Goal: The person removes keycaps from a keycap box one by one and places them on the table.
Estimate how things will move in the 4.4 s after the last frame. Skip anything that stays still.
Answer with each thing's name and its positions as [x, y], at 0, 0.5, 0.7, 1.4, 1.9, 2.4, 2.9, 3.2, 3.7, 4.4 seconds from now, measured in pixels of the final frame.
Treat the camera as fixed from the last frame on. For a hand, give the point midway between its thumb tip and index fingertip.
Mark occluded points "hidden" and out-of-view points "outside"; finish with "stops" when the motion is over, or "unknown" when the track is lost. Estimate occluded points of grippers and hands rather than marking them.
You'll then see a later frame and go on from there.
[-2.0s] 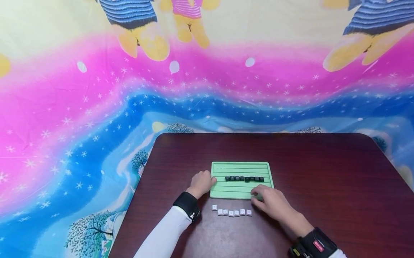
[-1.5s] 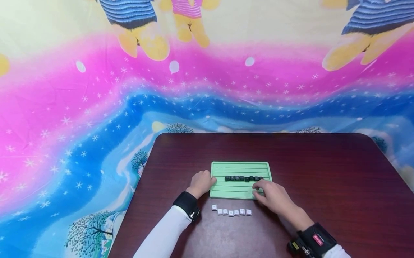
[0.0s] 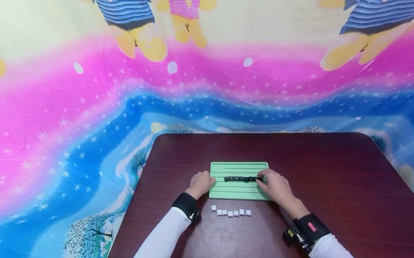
black keycap: [261, 179] [261, 179] [261, 179] [262, 177] [262, 176] [258, 177] [252, 182] [249, 183] [244, 185] [238, 191]
right hand: [260, 180] [261, 180] [262, 180] [262, 180] [262, 179] [258, 180] [252, 184] [249, 185] [244, 188] [238, 194]

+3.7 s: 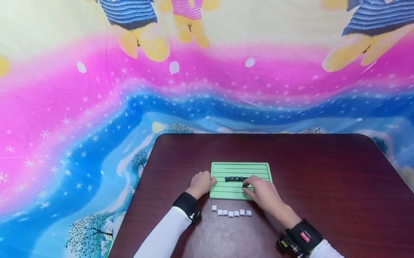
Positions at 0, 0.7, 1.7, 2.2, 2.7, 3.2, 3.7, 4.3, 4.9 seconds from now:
black keycap: [245, 186] [238, 192] [231, 199] [227, 203] [222, 209] [217, 216] [212, 222] stops
right hand: [245, 188] [239, 194] [231, 202] [228, 206] [222, 212] [217, 219] [214, 224] stops

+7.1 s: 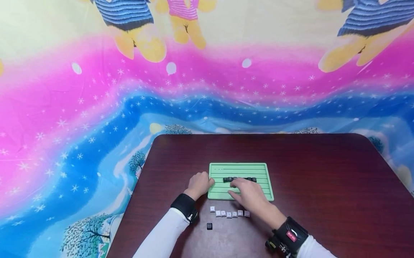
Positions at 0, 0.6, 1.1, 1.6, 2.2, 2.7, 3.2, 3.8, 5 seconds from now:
right hand: [231, 191] [237, 186] [241, 183] [246, 180] [250, 178] [252, 179] [254, 179] [255, 180] [246, 182]

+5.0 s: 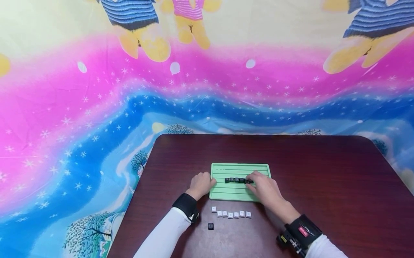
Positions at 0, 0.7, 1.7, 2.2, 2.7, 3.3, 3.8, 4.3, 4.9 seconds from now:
black keycap: [249, 182] [242, 186] [235, 195] [228, 207] [224, 214] [219, 224] [217, 228] stops
right hand: [248, 183] [242, 188] [235, 197] [228, 209] [224, 216] [220, 226] [219, 229] stops

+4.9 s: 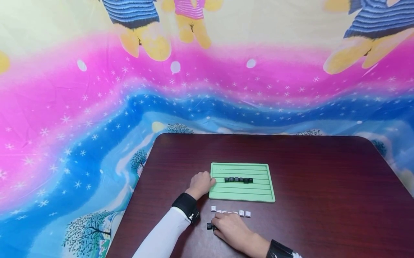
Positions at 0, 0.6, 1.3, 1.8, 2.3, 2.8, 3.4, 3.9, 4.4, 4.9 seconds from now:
right hand: [217, 229] [217, 229] [218, 220] [222, 211] [230, 200] [235, 193] [241, 189] [244, 186] [249, 184] [252, 183]

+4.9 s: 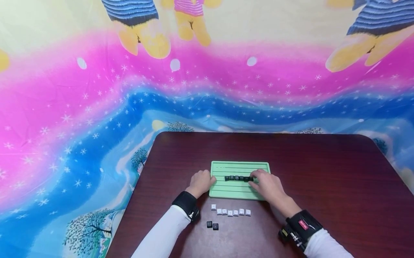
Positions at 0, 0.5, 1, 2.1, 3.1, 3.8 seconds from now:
black keycap: [251, 179] [251, 179] [251, 178] [253, 177] [248, 179] [244, 186]
right hand: [252, 181] [253, 180] [253, 179] [253, 179] [250, 182] [245, 188]

